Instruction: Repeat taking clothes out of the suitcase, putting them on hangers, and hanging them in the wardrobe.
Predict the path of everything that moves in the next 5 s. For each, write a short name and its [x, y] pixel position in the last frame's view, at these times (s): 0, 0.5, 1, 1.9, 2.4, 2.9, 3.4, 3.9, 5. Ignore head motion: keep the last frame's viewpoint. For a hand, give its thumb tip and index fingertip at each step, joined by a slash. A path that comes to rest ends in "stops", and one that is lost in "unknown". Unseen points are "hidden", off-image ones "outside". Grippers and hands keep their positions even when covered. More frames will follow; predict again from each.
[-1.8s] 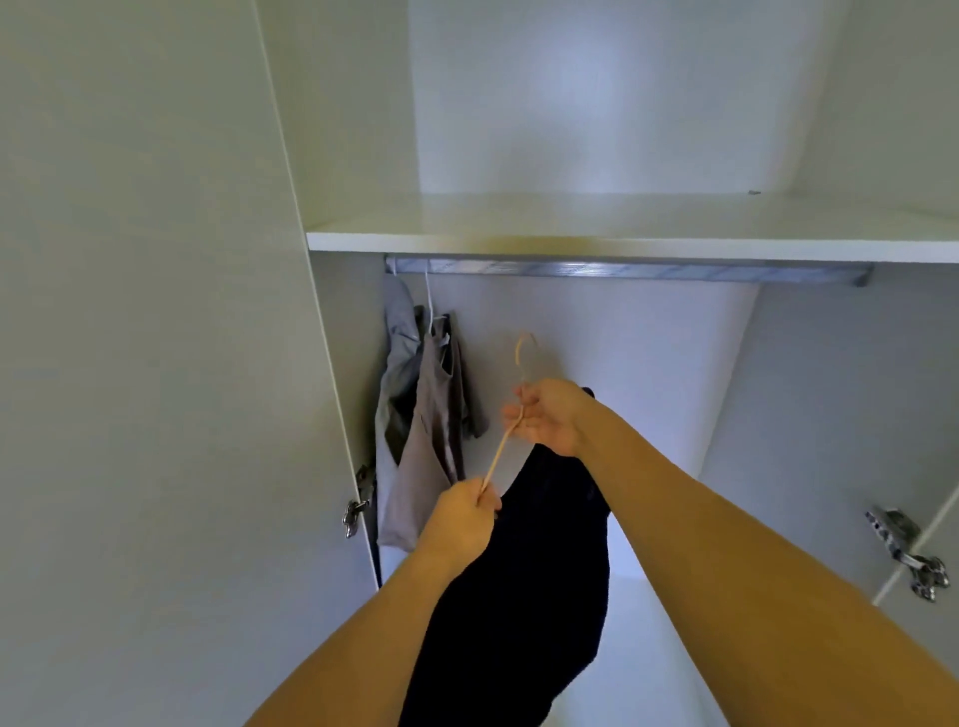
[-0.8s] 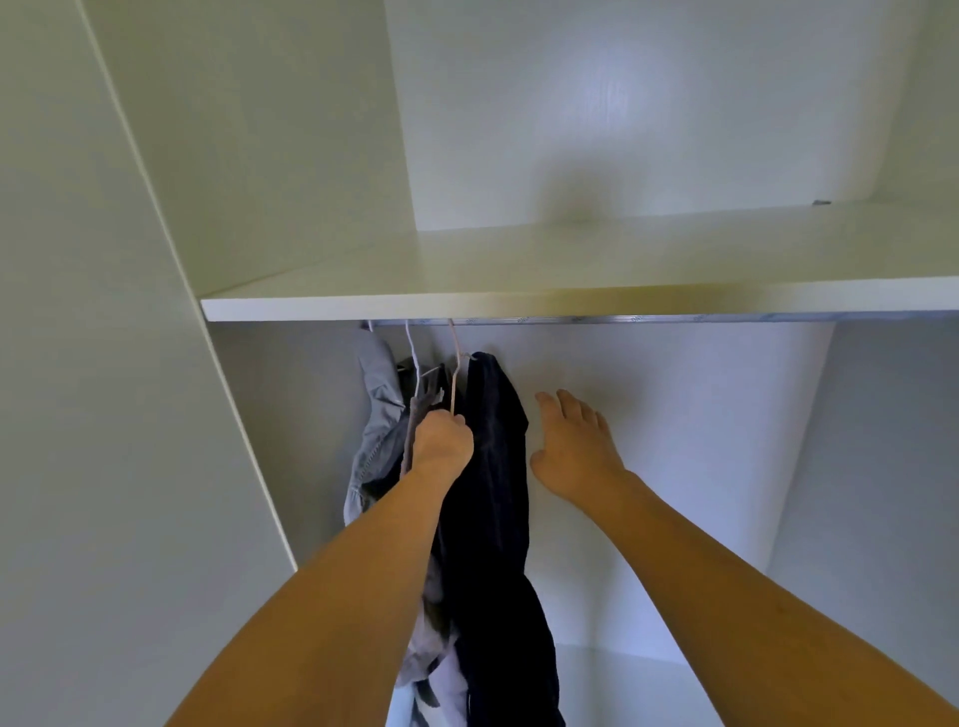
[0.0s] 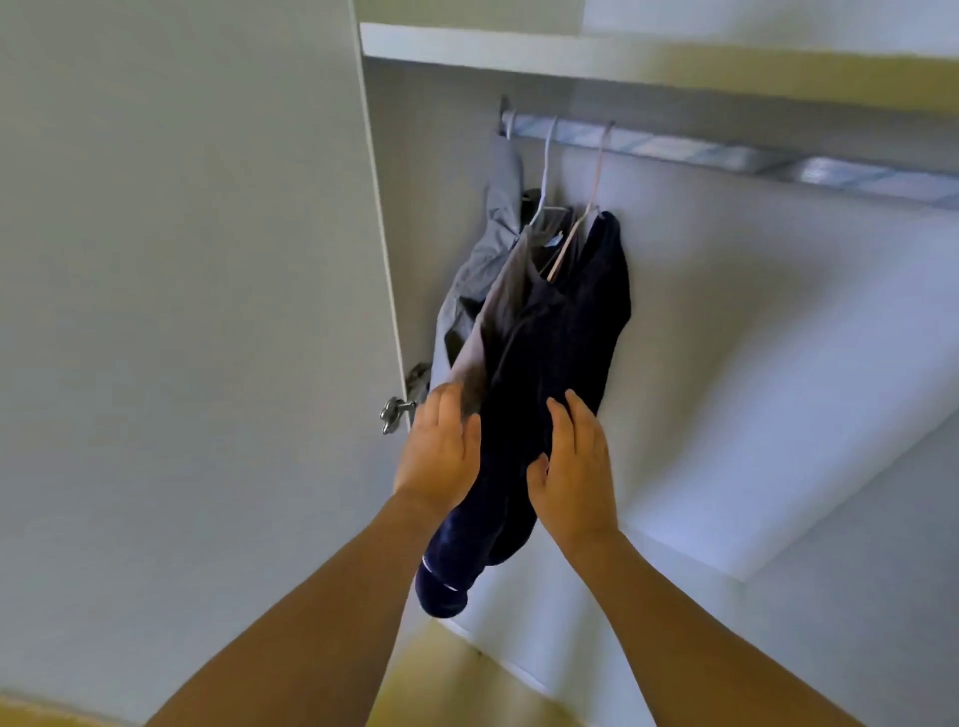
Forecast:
shiny navy track pants with white stripes: hidden hidden [315, 579] [315, 579] [315, 579] [315, 579] [309, 586] [281, 603] outside
left hand: [468, 414]/[463, 385] [280, 635]/[278, 614] outside outside outside [185, 632]/[194, 627] [266, 638]/[253, 630] [202, 639]/[214, 632] unknown
right hand: [540, 452]/[549, 403] [370, 656]/[361, 597] outside [56, 707]/[74, 662] outside/[144, 698] [248, 645]/[258, 619] [297, 593]/[301, 568] [256, 602]/[256, 596] outside

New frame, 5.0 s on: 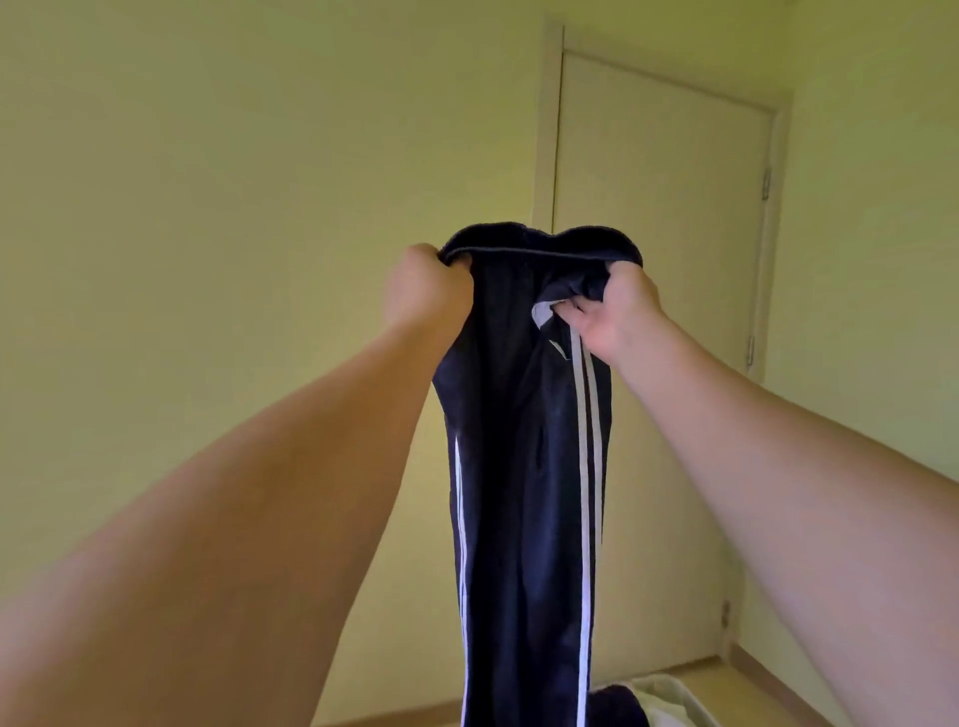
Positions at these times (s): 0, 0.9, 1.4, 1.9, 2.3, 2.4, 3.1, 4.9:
shiny navy track pants with white stripes: [527, 480] outside outside outside outside outside outside outside
left hand: [458, 254]/[456, 276] [56, 598]/[77, 610] outside outside outside outside outside unknown
right hand: [597, 274]/[587, 260] [211, 525]/[212, 516] outside outside outside outside outside outside

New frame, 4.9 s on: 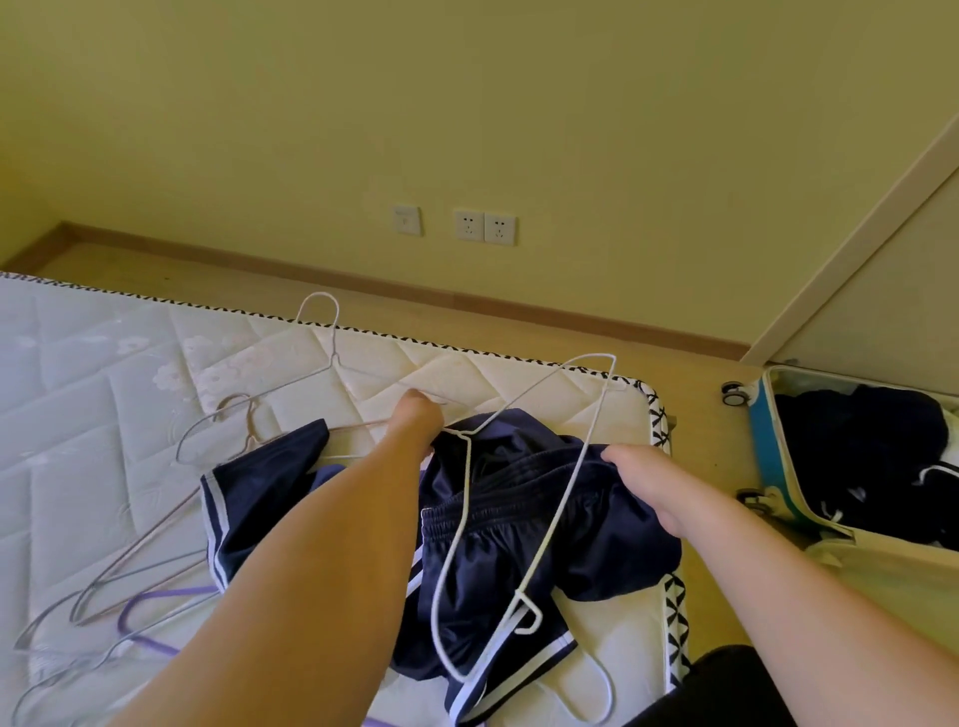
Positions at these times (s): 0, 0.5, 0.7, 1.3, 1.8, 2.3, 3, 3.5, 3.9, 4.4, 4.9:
shiny navy track pants with white stripes: [502, 547] [502, 542] [519, 535] [545, 518] [561, 514] [596, 526] [602, 535] [633, 536] [631, 510] [680, 522] outside
white wire hanger: hidden [536, 474] [534, 393] [512, 325] [565, 330] [591, 355] [712, 284] [737, 312] [782, 330] [862, 346] hidden
pale grey-green wire hanger: hidden [310, 404] [51, 574] [51, 574] [51, 574] [51, 574] [51, 574] [51, 574] hidden hidden hidden
right hand: [603, 456]/[591, 479] [647, 472]/[640, 480] [679, 445]/[679, 446] [752, 403]/[762, 433] [790, 379]/[775, 408] [737, 319]/[753, 370] [814, 229]/[846, 326] [855, 257]/[940, 356] [863, 335]/[928, 425] [912, 329]/outside unknown

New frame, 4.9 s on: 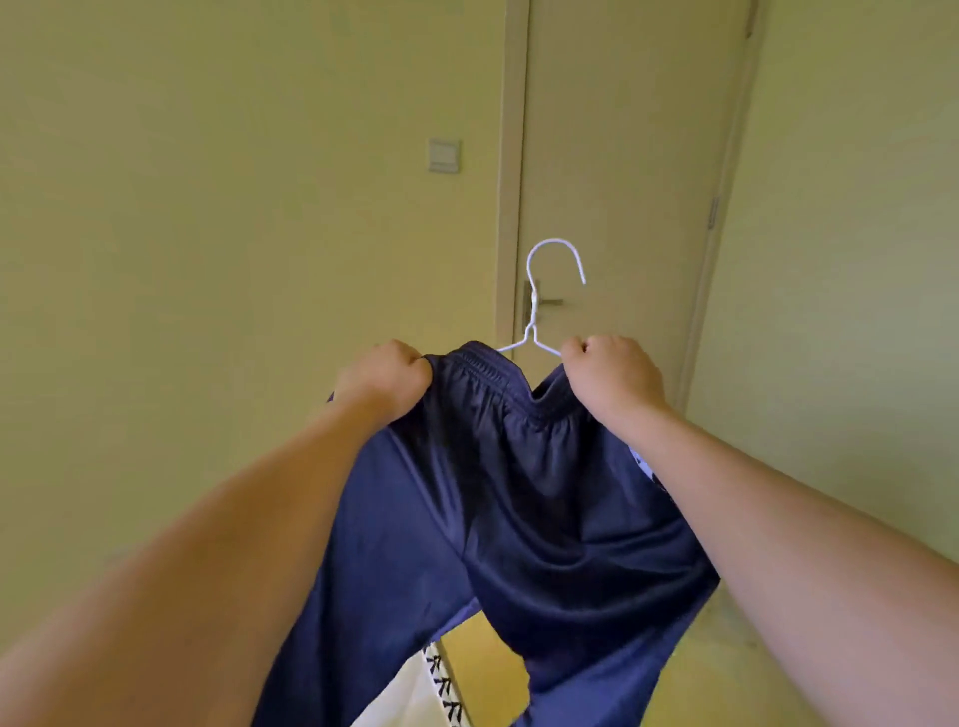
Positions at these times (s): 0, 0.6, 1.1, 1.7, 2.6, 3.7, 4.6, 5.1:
shiny navy track pants with white stripes: [494, 547] outside outside outside outside outside hidden hidden
white wire hanger: [530, 345] outside hidden hidden outside outside hidden hidden
left hand: [415, 369]/[407, 387] outside unknown
right hand: [584, 338]/[583, 376] outside unknown

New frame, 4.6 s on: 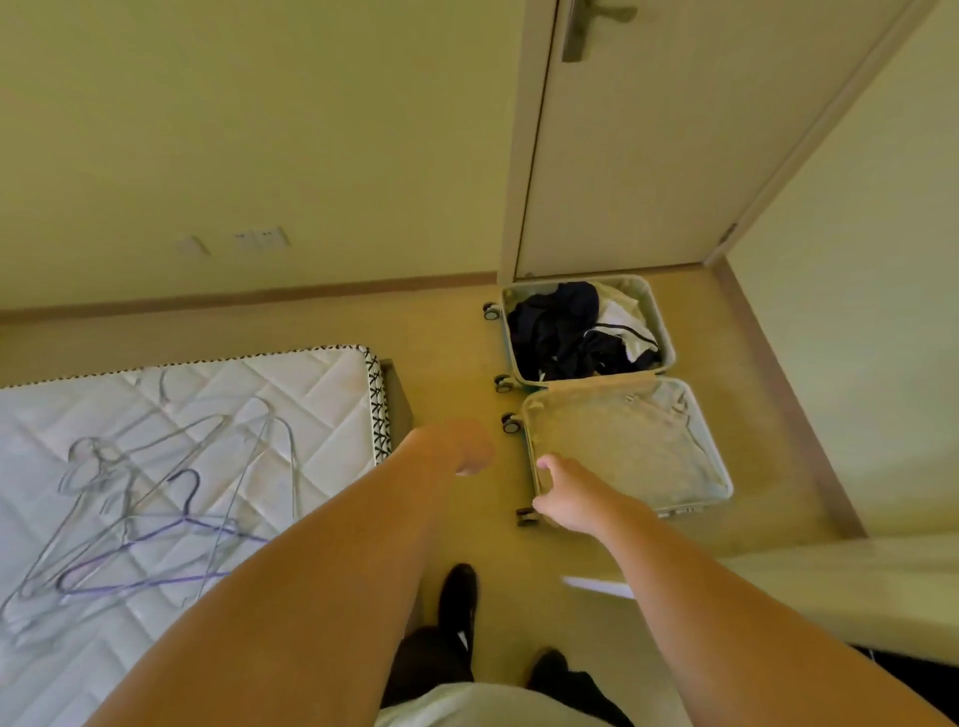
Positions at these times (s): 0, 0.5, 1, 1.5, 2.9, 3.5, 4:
matte navy sweatpants with white stripes: [551, 330] [551, 330] [551, 330] [547, 333] [642, 234] [522, 267] [258, 287]
left hand: [468, 442]/[465, 452] [545, 303]/[539, 315] [581, 287]/[576, 289] [595, 344]/[596, 346] [610, 95]/[630, 79] [378, 278]/[437, 268] [62, 314]/[74, 329]
right hand: [541, 495]/[537, 454] [591, 356]/[593, 329] [615, 321]/[621, 308] [603, 370]/[609, 359] [564, 293]/[601, 294] [530, 127]/[486, 106] [120, 206]/[94, 212]

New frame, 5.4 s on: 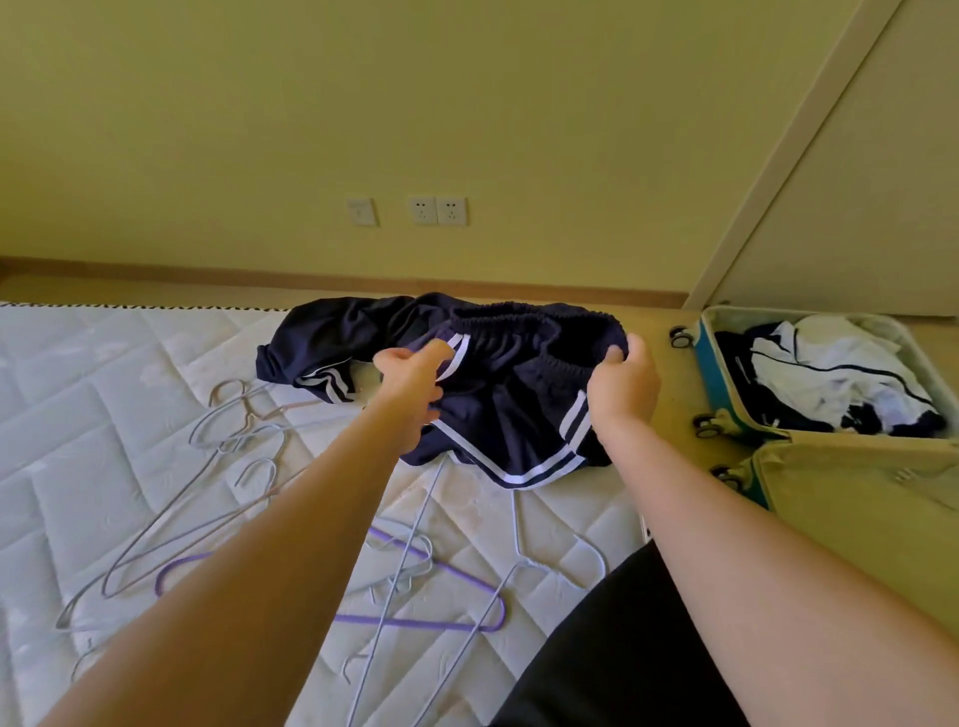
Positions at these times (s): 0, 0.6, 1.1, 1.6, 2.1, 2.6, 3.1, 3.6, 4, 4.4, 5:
matte navy sweatpants with white stripes: [479, 382] [493, 381] [516, 416] [539, 399] [545, 380] [571, 382] [592, 351] [699, 301] outside hidden hidden
white wire hanger: [457, 577] [454, 449] [397, 149] [526, 201] [549, 208] [665, 120] [721, 196] [888, 41] hidden hidden hidden
left hand: [464, 352]/[430, 364] [474, 464]/[482, 431] outside/[460, 82] [589, 73]/[556, 142] [649, 72]/[583, 116] [626, 399]/[634, 351] [474, 183]/[468, 145] [623, 61]/outside outside unknown
right hand: [624, 347]/[627, 334] [661, 359]/[656, 343] [647, 293]/[628, 300] [672, 212]/[658, 240] [639, 212]/[642, 219] [762, 189]/[731, 171] [811, 287]/[779, 266] [894, 145]/[919, 152] unknown

